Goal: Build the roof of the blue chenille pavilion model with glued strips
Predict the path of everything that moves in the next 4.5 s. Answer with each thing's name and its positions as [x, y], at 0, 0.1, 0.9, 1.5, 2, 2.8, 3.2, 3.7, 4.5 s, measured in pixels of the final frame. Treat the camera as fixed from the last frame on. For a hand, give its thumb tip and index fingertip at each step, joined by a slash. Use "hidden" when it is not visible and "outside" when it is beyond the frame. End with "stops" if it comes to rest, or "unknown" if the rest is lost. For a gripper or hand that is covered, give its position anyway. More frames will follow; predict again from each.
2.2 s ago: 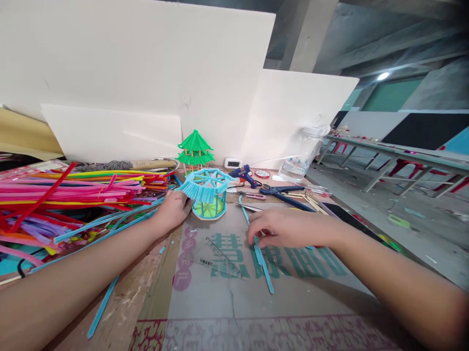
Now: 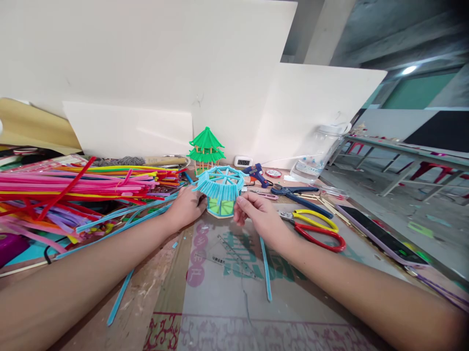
right hand: [235, 197]/[240, 210] [235, 197]/[238, 211] [235, 194]/[236, 206] [241, 192]/[243, 207] [241, 191]/[231, 183] [230, 184]/[231, 188] [232, 176]/[227, 179] [233, 186]/[225, 187] [234, 187]/[225, 190]

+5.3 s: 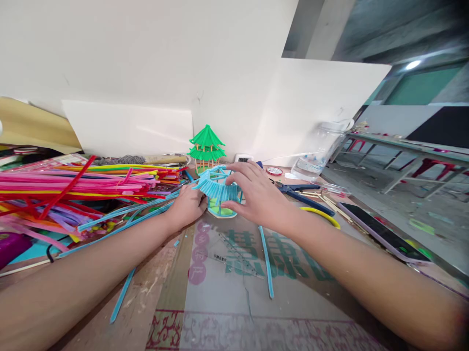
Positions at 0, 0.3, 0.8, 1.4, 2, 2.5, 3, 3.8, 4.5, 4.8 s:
left hand: [207, 199]/[208, 197] [207, 199]/[208, 199] [209, 198]/[210, 198] [208, 198]/[210, 198] [209, 198]/[211, 195] [208, 199]/[210, 198] [208, 199]/[211, 198] [206, 199]/[208, 199] [208, 196]/[219, 187] [202, 196]/[212, 188]
right hand: [223, 206]/[226, 187] [225, 203]/[226, 185] [229, 191]/[230, 193] [237, 180]/[234, 183] [234, 185]/[230, 182] [242, 171]/[241, 179] [236, 186]/[232, 189] [287, 142]/[285, 143] [330, 138]/[328, 155] [284, 168]/[293, 184]

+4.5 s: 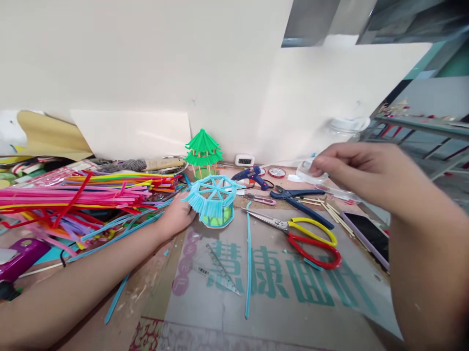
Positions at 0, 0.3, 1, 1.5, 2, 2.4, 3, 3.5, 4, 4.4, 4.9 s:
left hand: [199, 205]/[210, 196] [194, 205]/[204, 196] [176, 196]/[178, 203] [226, 193]/[230, 193] [223, 207]/[215, 203] [216, 207]/[212, 205] [206, 206]/[209, 204] [220, 206]/[218, 206] [222, 205]/[218, 207] [221, 206]/[218, 207] [219, 195]/[219, 197]
right hand: [314, 162]/[316, 175] [255, 198]/[268, 212] [229, 235]/[233, 241] [224, 230]/[230, 237] [224, 231]/[230, 239] [234, 217]/[235, 214] [233, 212]/[230, 219] [232, 212]/[233, 224] stops

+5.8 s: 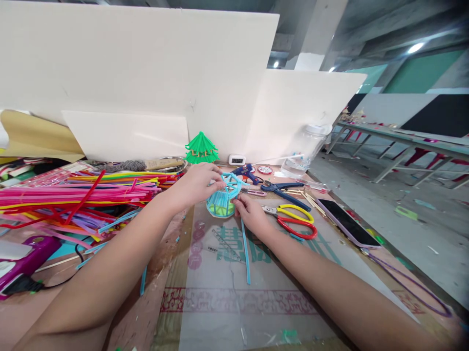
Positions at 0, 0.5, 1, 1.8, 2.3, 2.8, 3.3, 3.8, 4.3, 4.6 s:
left hand: [226, 184]/[224, 186] [231, 193]/[225, 195] [228, 191]/[224, 194] [226, 193]/[222, 195] [228, 191]/[225, 191] [230, 194]/[227, 196] [228, 189]/[224, 192] [227, 190]/[222, 191] [224, 182]/[224, 184] [222, 183]/[221, 182]
right hand: [235, 200]/[237, 210] [235, 201]/[237, 210] [235, 201]/[237, 210] [235, 201]/[237, 211] [235, 201]/[236, 211] [235, 201]/[237, 211] [234, 201]/[236, 210] [234, 201]/[236, 211] [235, 199]/[237, 208] [239, 196]/[236, 197]

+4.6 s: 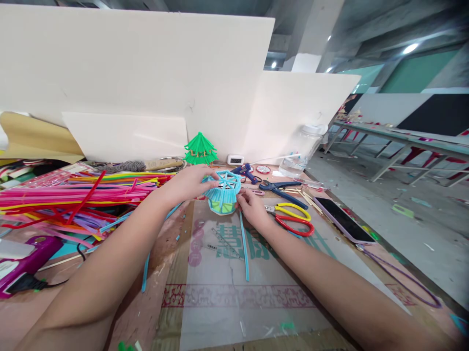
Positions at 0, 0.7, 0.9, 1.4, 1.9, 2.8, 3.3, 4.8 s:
blue chenille pavilion model: [223, 192] [223, 193] [223, 193] [222, 195] [219, 203] [222, 199] [222, 199] [212, 200]
left hand: [221, 182]/[219, 181] [233, 196]/[229, 194] [230, 197]/[230, 191] [233, 204]/[236, 194] [225, 191]/[230, 175] [232, 201]/[235, 202] [227, 199]/[233, 202] [208, 218]/[205, 203]
right hand: [237, 195]/[235, 196] [237, 197]/[236, 201] [237, 196]/[236, 202] [240, 197]/[235, 200] [237, 200]/[231, 200] [238, 198]/[233, 201] [237, 199]/[234, 205] [229, 204]/[227, 211]

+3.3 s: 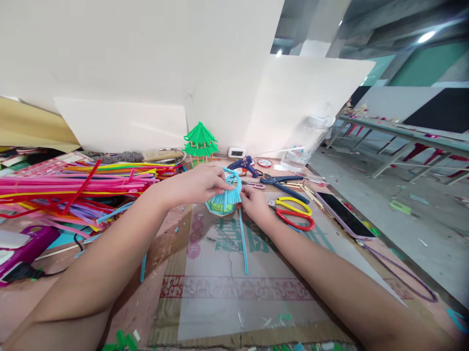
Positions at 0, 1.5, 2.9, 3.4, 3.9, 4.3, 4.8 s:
blue chenille pavilion model: [223, 192] [212, 192] stops
left hand: [228, 192]/[234, 195] [207, 211]/[205, 195] [200, 220]/[200, 221] [213, 240]/[218, 229] [209, 236]/[202, 227] [219, 222]/[213, 220] [230, 236]/[230, 235]
right hand: [238, 193]/[235, 198] [229, 197]/[227, 204] [293, 227]/[289, 227] [299, 220]/[297, 227] [282, 221]/[280, 224] [295, 238]/[302, 239] [262, 211]/[262, 214]

